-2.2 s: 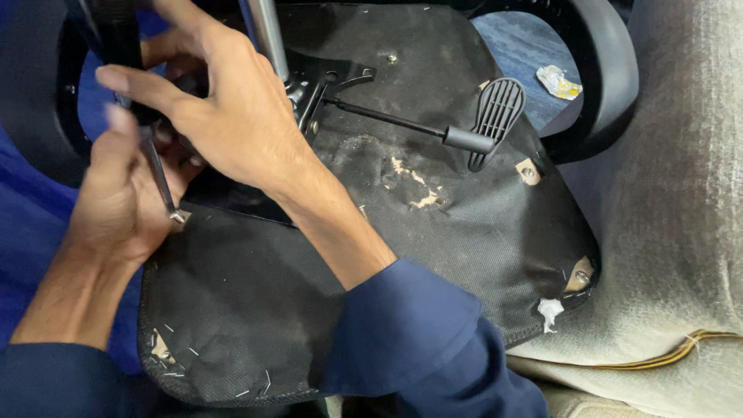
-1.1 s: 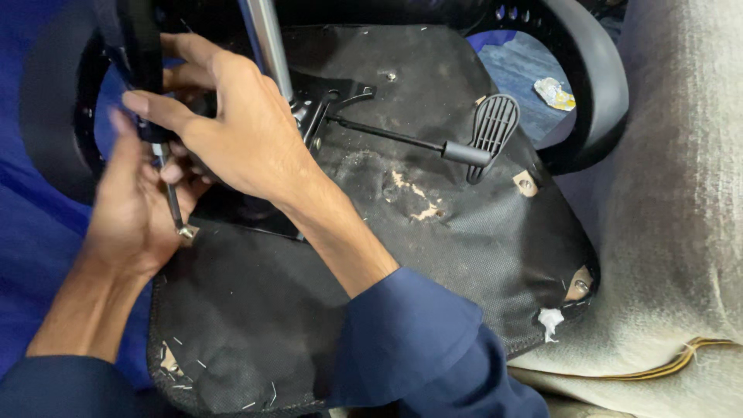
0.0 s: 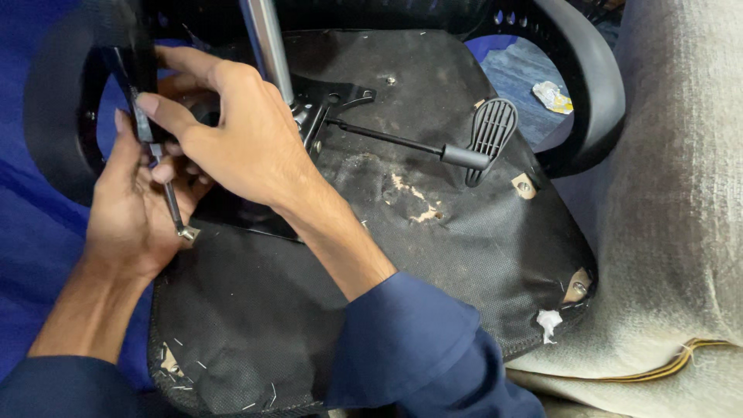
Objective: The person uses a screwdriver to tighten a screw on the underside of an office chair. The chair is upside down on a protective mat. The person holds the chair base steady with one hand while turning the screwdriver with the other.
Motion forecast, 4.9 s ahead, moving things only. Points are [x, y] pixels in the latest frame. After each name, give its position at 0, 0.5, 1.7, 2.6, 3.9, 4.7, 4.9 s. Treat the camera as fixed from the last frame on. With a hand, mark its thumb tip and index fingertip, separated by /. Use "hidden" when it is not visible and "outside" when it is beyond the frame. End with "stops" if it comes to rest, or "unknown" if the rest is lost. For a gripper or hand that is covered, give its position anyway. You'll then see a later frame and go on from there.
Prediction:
left hand: [109, 111]/[176, 128] [119, 114]/[173, 143] [141, 137]/[177, 167] [123, 120]/[175, 156] [108, 111]/[183, 143] [140, 128]/[177, 147] [99, 124]/[177, 149]
right hand: [130, 99]/[147, 34] [138, 88]/[167, 27] [126, 124]/[149, 56] [115, 104]/[146, 50] [146, 110]/[174, 32] [130, 115]/[163, 51] [142, 109]/[174, 41]

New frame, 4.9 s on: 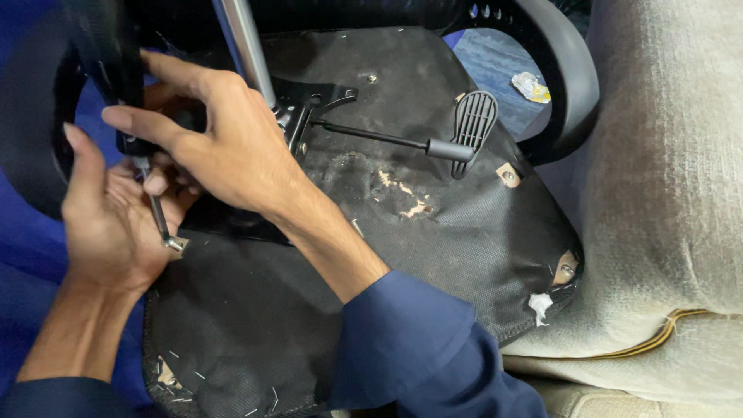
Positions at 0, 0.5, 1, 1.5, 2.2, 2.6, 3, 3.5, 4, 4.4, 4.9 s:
black-handled screwdriver: [128, 110] [126, 116] [124, 114] [121, 118] [126, 110] [129, 116] [140, 114] [126, 108] [131, 97] [144, 104] [139, 110]
left hand: [72, 143]/[156, 163] [83, 136]/[156, 137] [84, 136]/[158, 143] [66, 139]/[154, 152] [108, 142]/[152, 148] [92, 127]/[148, 164] [102, 134]/[154, 153] [130, 141]/[168, 171] [105, 127]/[154, 152] [127, 145]/[155, 144] [156, 223]/[159, 200]
right hand: [119, 125]/[147, 55] [117, 126]/[132, 49] [124, 123]/[140, 51] [106, 122]/[132, 48] [107, 127]/[138, 55] [118, 112]/[148, 32] [131, 113]/[156, 51] [123, 123]/[139, 52] [122, 101]/[159, 26] [131, 105]/[171, 38] [130, 113]/[164, 49]

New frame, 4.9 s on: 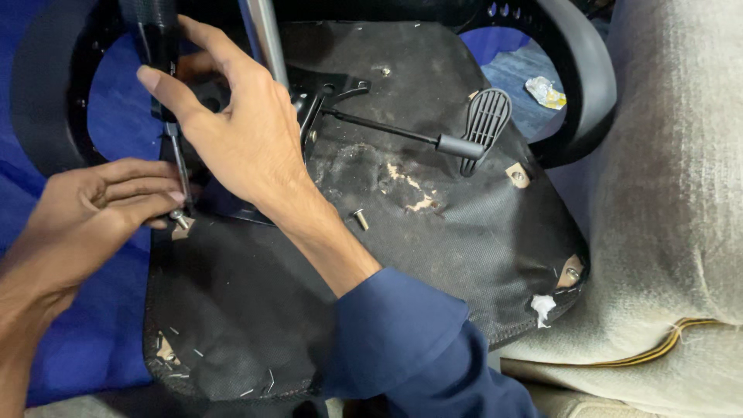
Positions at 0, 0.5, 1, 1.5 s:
left hand: [171, 198]/[175, 176] [190, 224]/[180, 202] [193, 216]/[183, 206] [201, 220]/[188, 211]
right hand: [154, 85]/[191, 25] [159, 86]/[193, 30] [155, 90]/[187, 27] [140, 86]/[176, 20]

